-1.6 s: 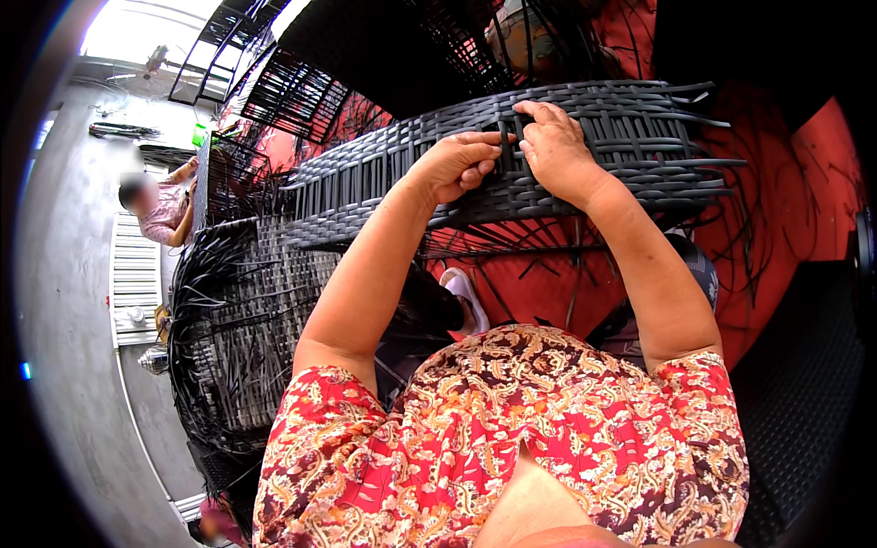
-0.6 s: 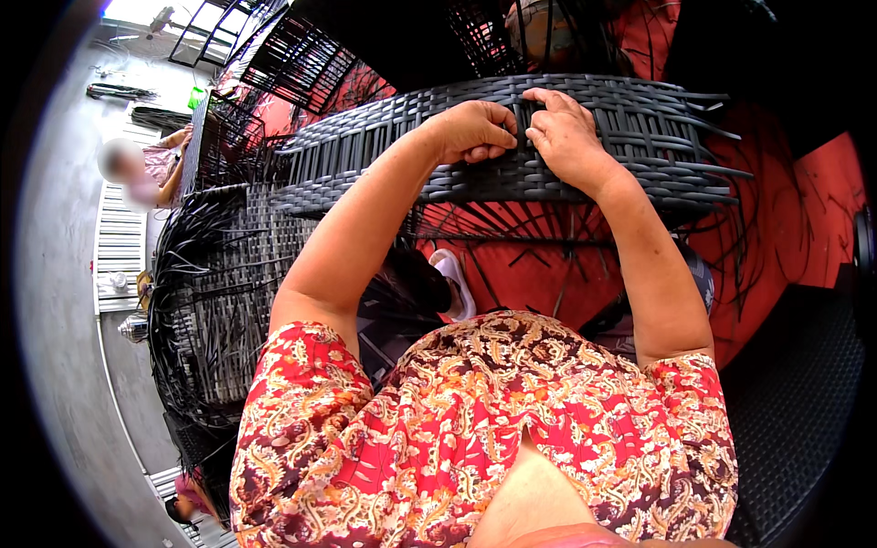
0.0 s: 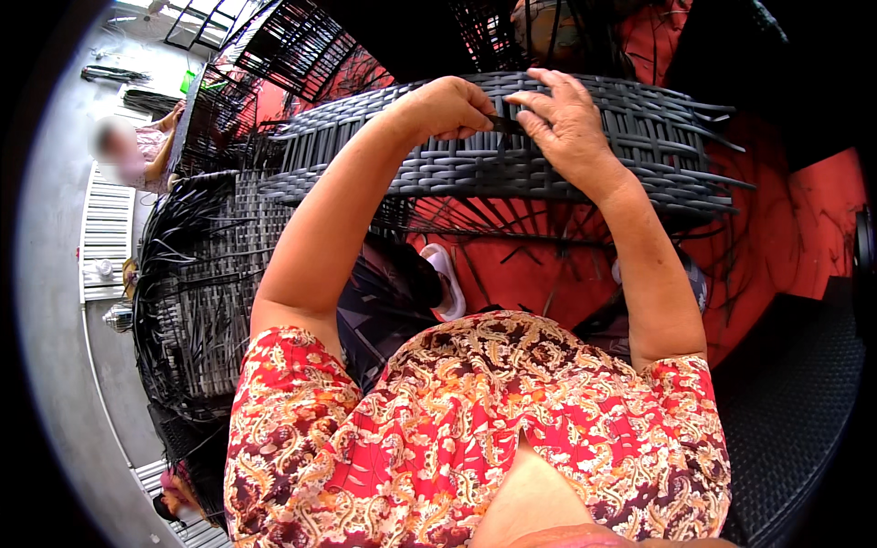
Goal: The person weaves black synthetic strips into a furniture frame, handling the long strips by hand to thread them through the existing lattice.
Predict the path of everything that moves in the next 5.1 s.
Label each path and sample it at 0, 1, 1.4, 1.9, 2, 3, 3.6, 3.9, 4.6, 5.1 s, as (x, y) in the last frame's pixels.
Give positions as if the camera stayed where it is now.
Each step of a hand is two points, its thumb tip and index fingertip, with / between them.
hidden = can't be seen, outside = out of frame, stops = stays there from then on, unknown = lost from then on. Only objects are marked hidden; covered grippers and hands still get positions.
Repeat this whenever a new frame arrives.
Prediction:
black synthetic weaving strip: (502, 122) (541, 141) (542, 145) (564, 140) (572, 140) (524, 129) (525, 132) (532, 134) (527, 124) (529, 138)
left hand: (493, 127)/(494, 125) (521, 120)/(528, 130) (524, 134)/(534, 143) (547, 137)/(561, 138) (557, 148)/(568, 139) (508, 126)/(512, 126) (514, 133)/(509, 148) (523, 140)/(510, 138) (516, 113)/(516, 123) (508, 128)/(516, 136)
right hand: (522, 117)/(519, 103) (558, 136)/(570, 142) (563, 146)/(576, 153) (572, 147)/(582, 153) (574, 146)/(583, 150) (536, 130)/(545, 139) (539, 130)/(551, 139) (541, 134)/(552, 141) stops

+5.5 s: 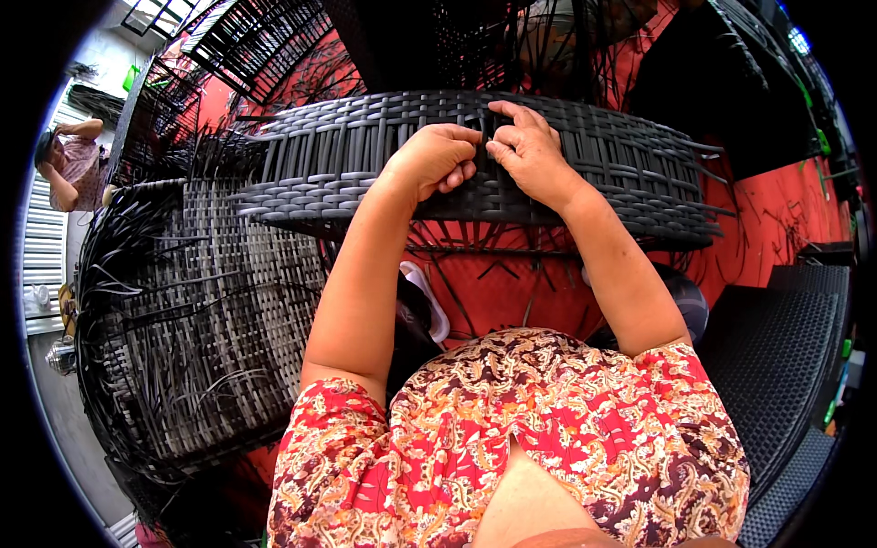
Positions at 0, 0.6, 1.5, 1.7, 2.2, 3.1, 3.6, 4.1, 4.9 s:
black synthetic weaving strip: (484, 144) (482, 151) (457, 132) (461, 129) (460, 132) (445, 139) (472, 149) (467, 152) (415, 154)
left hand: (475, 149)/(484, 142) (477, 152)/(479, 156) (443, 132)/(441, 138) (451, 130)/(438, 134) (450, 134)/(447, 137) (438, 136)/(429, 145) (467, 165)/(469, 168) (463, 166)/(460, 171) (406, 158)/(409, 158)
right hand: (492, 148)/(500, 153) (491, 152)/(500, 150) (471, 129)/(479, 143) (467, 131)/(475, 141) (467, 129)/(473, 139) (459, 137)/(468, 138) (478, 157)/(489, 160) (475, 157)/(485, 159) (427, 159)/(429, 150)

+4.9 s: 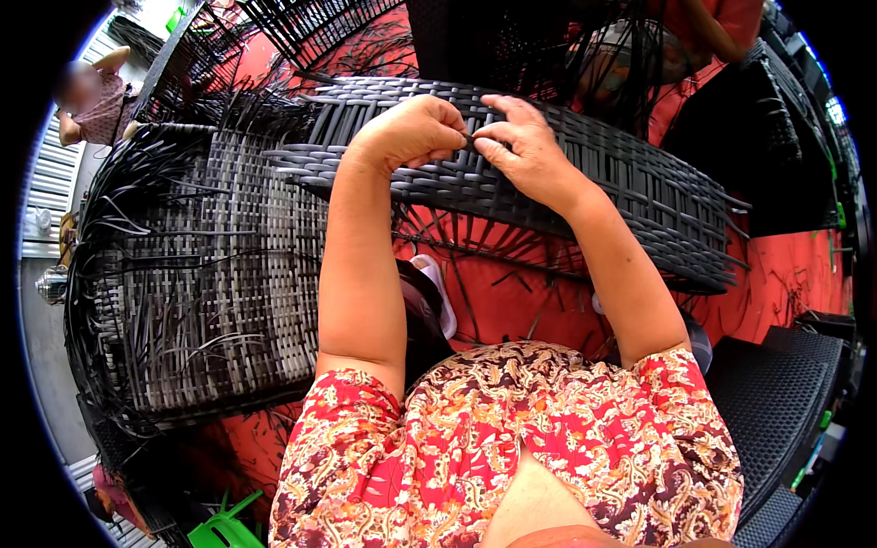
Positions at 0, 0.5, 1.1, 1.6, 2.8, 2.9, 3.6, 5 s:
black synthetic weaving strip: (470, 140) (479, 136) (481, 133) (473, 142) (432, 136) (432, 135) (442, 129) (432, 138)
left hand: (462, 142)/(464, 143) (472, 141)/(466, 148) (471, 142)/(461, 148) (469, 130)/(468, 132) (418, 131)/(415, 132) (419, 133)/(416, 132) (430, 139)/(419, 142) (418, 143)/(422, 138)
right hand: (482, 147)/(483, 139) (490, 130)/(493, 145) (491, 131)/(494, 147) (471, 144)/(472, 140) (450, 132)/(455, 141) (450, 132)/(455, 141) (447, 134)/(455, 141) (439, 145)/(445, 144)

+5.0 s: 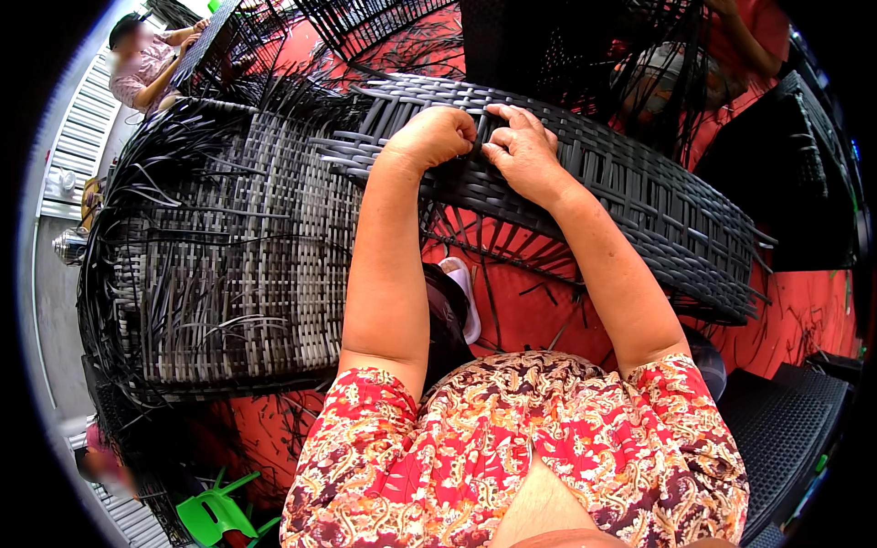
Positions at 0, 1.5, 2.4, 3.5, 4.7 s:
black synthetic weaving strip: (478, 144) (453, 127) (437, 139) (399, 120) (415, 124)
left hand: (465, 148)/(468, 144) (445, 137)/(434, 141) (431, 139)/(437, 138) (382, 114)/(384, 108) (404, 135)/(403, 126)
right hand: (485, 152)/(490, 151) (460, 125)/(466, 131) (441, 146)/(449, 146) (418, 124)/(426, 130) (423, 123)/(429, 127)

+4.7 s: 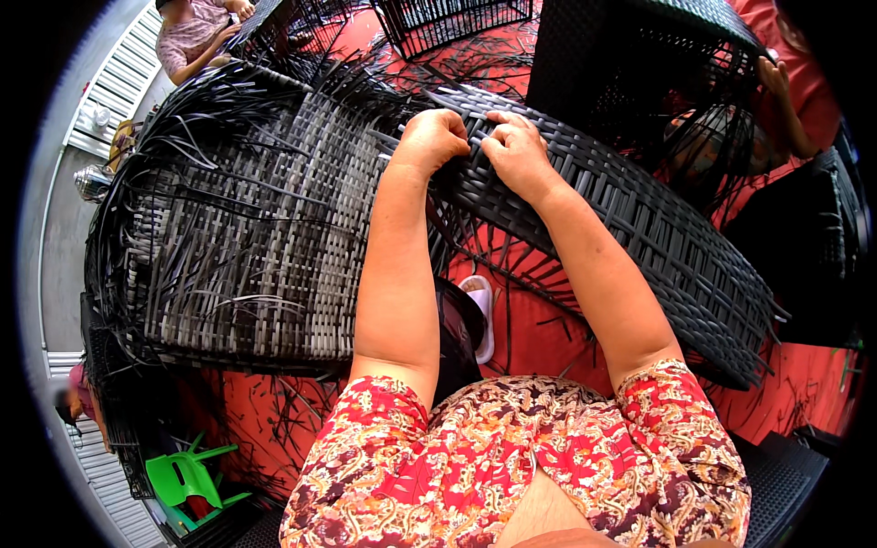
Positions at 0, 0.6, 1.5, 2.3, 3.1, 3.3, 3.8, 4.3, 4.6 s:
black synthetic weaving strip: (476, 141) (472, 138) (469, 143) (433, 126) (442, 134) (446, 134) (442, 134) (438, 135) (445, 131)
left hand: (463, 149)/(462, 140) (465, 134)/(469, 128) (456, 145)/(459, 135) (423, 128)/(418, 125) (430, 139)/(425, 133) (438, 144)/(431, 130) (431, 139)/(428, 135) (431, 136)/(430, 134) (437, 134)/(436, 134)
right hand: (484, 142)/(488, 147) (480, 150)/(482, 151) (476, 150)/(484, 149) (444, 120)/(446, 118) (456, 127)/(461, 126) (457, 127)/(462, 124) (457, 133)/(461, 131) (447, 136)/(452, 136) (454, 135)/(460, 134)

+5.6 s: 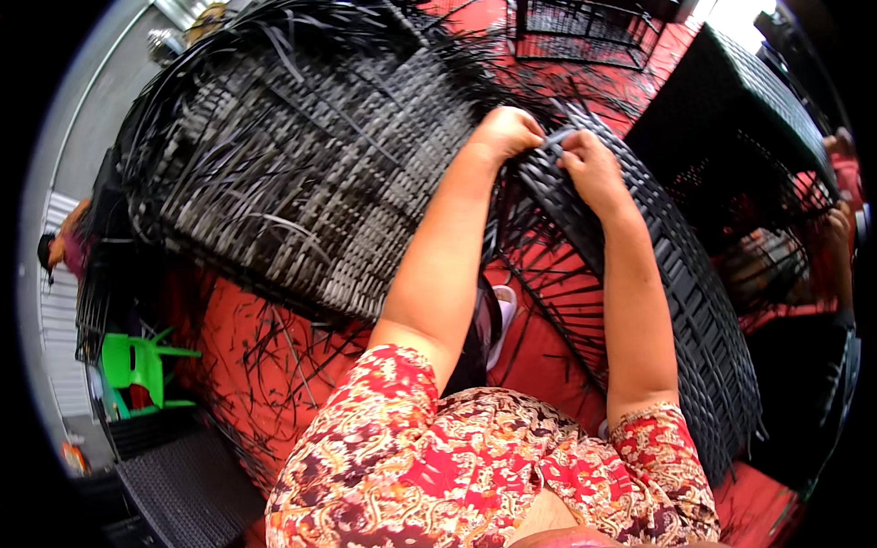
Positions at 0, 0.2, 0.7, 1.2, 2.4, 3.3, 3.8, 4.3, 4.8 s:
black synthetic weaving strip: (552, 144) (555, 149) (555, 133) (556, 138) (497, 115) (509, 123) (506, 106) (492, 100) (474, 83)
left hand: (543, 147)/(542, 141) (547, 147)/(549, 141) (552, 129)/(552, 125) (545, 124)/(544, 121) (498, 99)/(486, 102) (487, 89)/(480, 99) (490, 82)/(491, 86) (478, 67)/(478, 74) (468, 40)/(476, 45)
right hand: (566, 154)/(568, 146) (564, 152)/(568, 141) (628, 152)/(639, 144) (710, 446)/(713, 438) (703, 477)/(719, 472) (685, 503)/(698, 498) (668, 512)/(682, 511) (683, 516)/(697, 511) (703, 507)/(714, 496)

